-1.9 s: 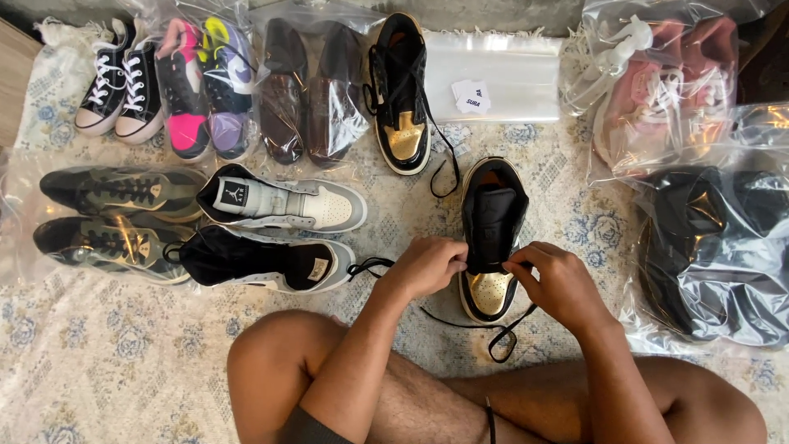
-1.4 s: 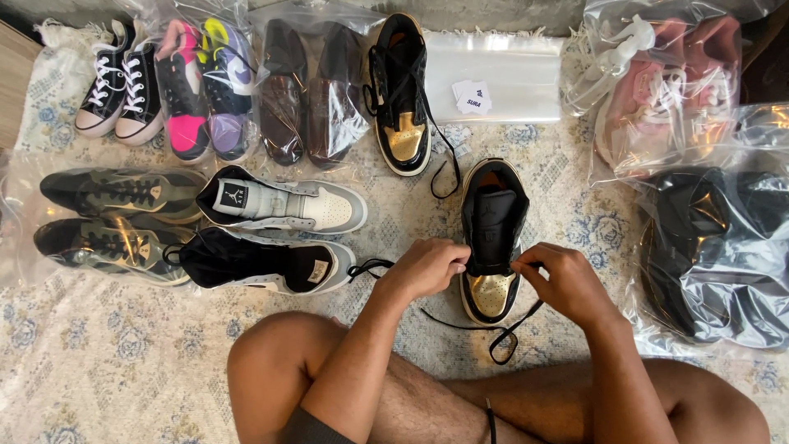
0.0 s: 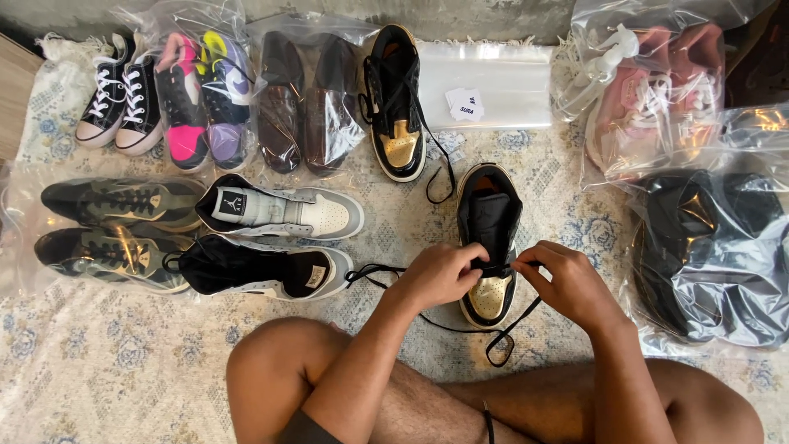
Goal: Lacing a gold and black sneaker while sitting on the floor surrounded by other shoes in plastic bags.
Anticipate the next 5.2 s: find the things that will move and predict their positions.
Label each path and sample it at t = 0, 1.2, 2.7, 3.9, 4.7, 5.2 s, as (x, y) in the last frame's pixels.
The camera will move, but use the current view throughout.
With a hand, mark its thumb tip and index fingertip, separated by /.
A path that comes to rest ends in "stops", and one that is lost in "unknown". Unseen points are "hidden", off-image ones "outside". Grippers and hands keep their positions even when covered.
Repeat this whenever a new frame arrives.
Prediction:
black shoelace: (491, 271) (492, 279) (486, 275) (483, 275) (473, 307) (487, 274)
left hand: (474, 274)/(483, 263) (471, 288)/(477, 288) (485, 279)/(479, 289) (470, 321)/(489, 273) (390, 331)/(385, 328) (510, 331)/(506, 306)
right hand: (522, 265)/(520, 268) (518, 281)/(512, 289) (502, 293)/(488, 271) (525, 332)/(516, 342) (550, 290)/(543, 306) (514, 309)/(504, 317)

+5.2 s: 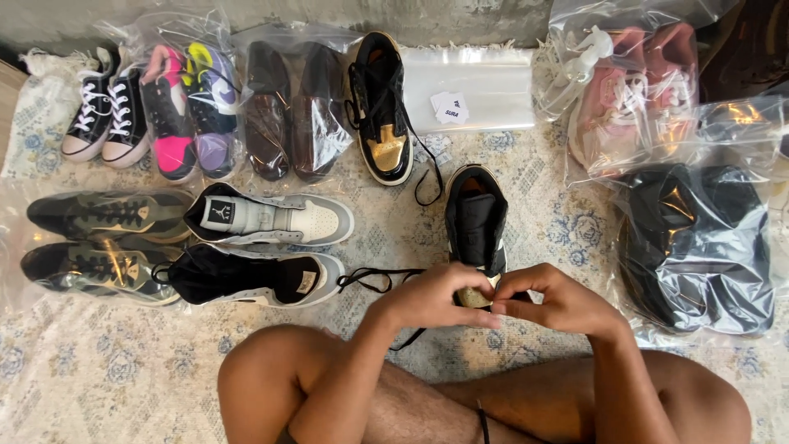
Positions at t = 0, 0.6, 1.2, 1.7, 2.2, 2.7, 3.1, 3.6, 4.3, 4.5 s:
black shoelace: (475, 274) (468, 272) (527, 305) (502, 326) (517, 317) (501, 299) (502, 301) (498, 274) stops
left hand: (498, 329)/(494, 305) (473, 284)/(465, 303) (509, 349)/(502, 357) (396, 398)/(397, 396) (421, 386)/(421, 387) (482, 280)/(486, 260) (480, 285)/(489, 264) (477, 280)/(488, 265) (483, 280)/(489, 273) (487, 278)/(490, 276)
right hand: (502, 307)/(492, 316) (470, 286)/(468, 261) (562, 254)/(556, 246) (624, 247)/(613, 244) (620, 245)/(614, 244) (534, 269)/(549, 259) (523, 273)/(535, 266) (509, 272)/(516, 264) (502, 275)/(510, 266) (500, 275)/(505, 265)

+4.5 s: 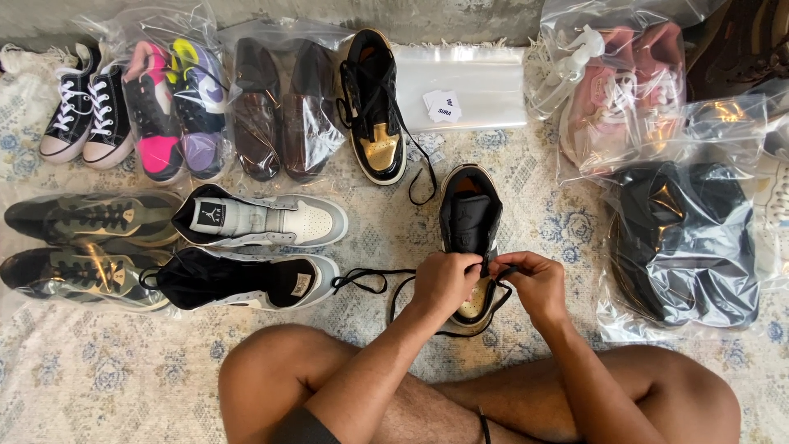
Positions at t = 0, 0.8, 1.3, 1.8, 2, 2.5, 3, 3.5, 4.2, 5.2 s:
black shoelace: (489, 271) (492, 273) (491, 274) (491, 275) (491, 275) (457, 268) (458, 269) (444, 261) (463, 295) (484, 278)
left hand: (477, 271)/(481, 269) (471, 272)/(474, 264) (472, 272)/(477, 261) (471, 270)/(476, 250) (464, 273)/(471, 251) (416, 269)/(424, 247) (433, 265)/(423, 263) (481, 295)/(477, 295) (439, 334)/(441, 345) (492, 306)/(506, 302)
right hand: (491, 268)/(495, 258) (486, 267)/(495, 258) (487, 265)/(498, 258) (486, 264)/(497, 260) (485, 264)/(495, 261) (485, 263)/(495, 261) (484, 261)/(493, 260) (485, 262)/(494, 261) (487, 260)/(492, 260) (531, 332)/(548, 333)

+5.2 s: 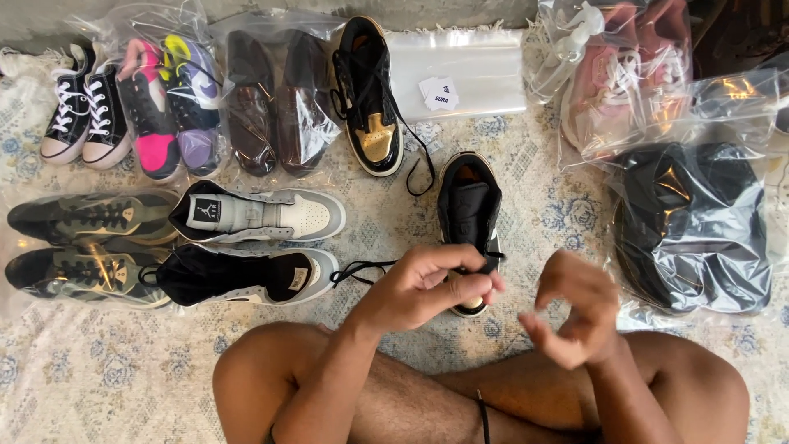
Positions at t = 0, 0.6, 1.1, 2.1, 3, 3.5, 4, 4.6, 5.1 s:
black shoelace: (475, 266) (507, 271) (497, 260) (492, 281) (459, 263) (488, 264) (453, 258) stops
left hand: (483, 294)/(498, 290) (509, 298)/(519, 297) (500, 284)/(506, 284) (502, 302)/(512, 280) (402, 338)/(393, 336) (491, 285)/(488, 252) (486, 305)/(475, 311) (477, 325)/(460, 333) (474, 322)/(450, 332)
right hand: (526, 320)/(544, 320) (441, 282)/(451, 273) (468, 281)/(469, 295) (541, 274)/(522, 265) (545, 241)/(532, 239) (522, 252)/(505, 253) (500, 258)/(488, 265) (496, 249)/(486, 257) (492, 252)/(485, 259)

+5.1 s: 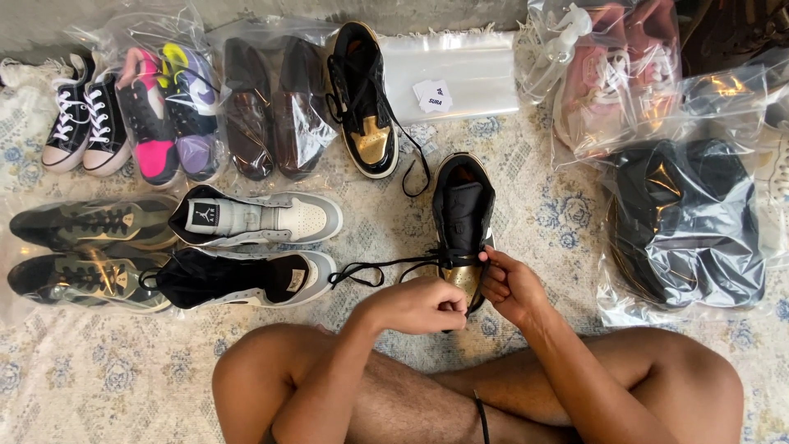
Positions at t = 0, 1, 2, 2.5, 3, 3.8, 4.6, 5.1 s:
black shoelace: (451, 259) (458, 281) (450, 261) (438, 260) (438, 259) (435, 237) (445, 249) (454, 257)
left hand: (471, 320)/(447, 330) (461, 255)/(454, 244) (425, 237)/(426, 240) (395, 228)/(404, 230) (388, 222)/(391, 219) (323, 196)/(322, 200) (375, 230)/(376, 228) (378, 241)/(375, 251)
right hand: (490, 249)/(482, 257) (489, 247)/(481, 257) (490, 251)/(485, 261) (490, 254)/(486, 261) (491, 252)/(487, 261) (490, 252)/(488, 263) (533, 257)/(513, 268) (557, 235)/(550, 249)

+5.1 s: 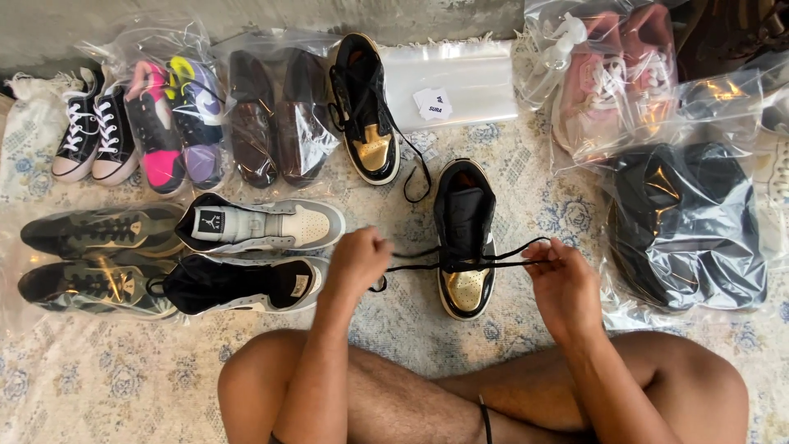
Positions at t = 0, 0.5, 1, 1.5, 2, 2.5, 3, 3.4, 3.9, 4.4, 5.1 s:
gold and black sneaker: (465, 238) (469, 242) (468, 242) (470, 244) (461, 253) (447, 219) (495, 234) (485, 242) (477, 239) (483, 237) (502, 239)
black shoelace: (459, 263) (465, 272) (472, 275) (484, 276) (485, 275) (399, 282) stops
left hand: (383, 248)/(380, 258) (461, 237)/(438, 236) (456, 242)/(436, 220) (451, 242)/(433, 217) (446, 242)/(438, 255) (455, 256)/(444, 253) (475, 289)/(466, 284) (489, 276)/(456, 255) (506, 288)/(494, 295) (491, 283)/(490, 283) (481, 276)/(476, 272)
right hand: (559, 242)/(554, 256) (480, 250)/(499, 242) (501, 270)/(501, 268) (545, 278)/(550, 279) (502, 262)/(519, 252) (517, 264)/(520, 235) (541, 269)/(528, 284) (542, 271)/(534, 301) (521, 272)/(513, 288) (528, 263)/(516, 287) (543, 260)/(531, 282)

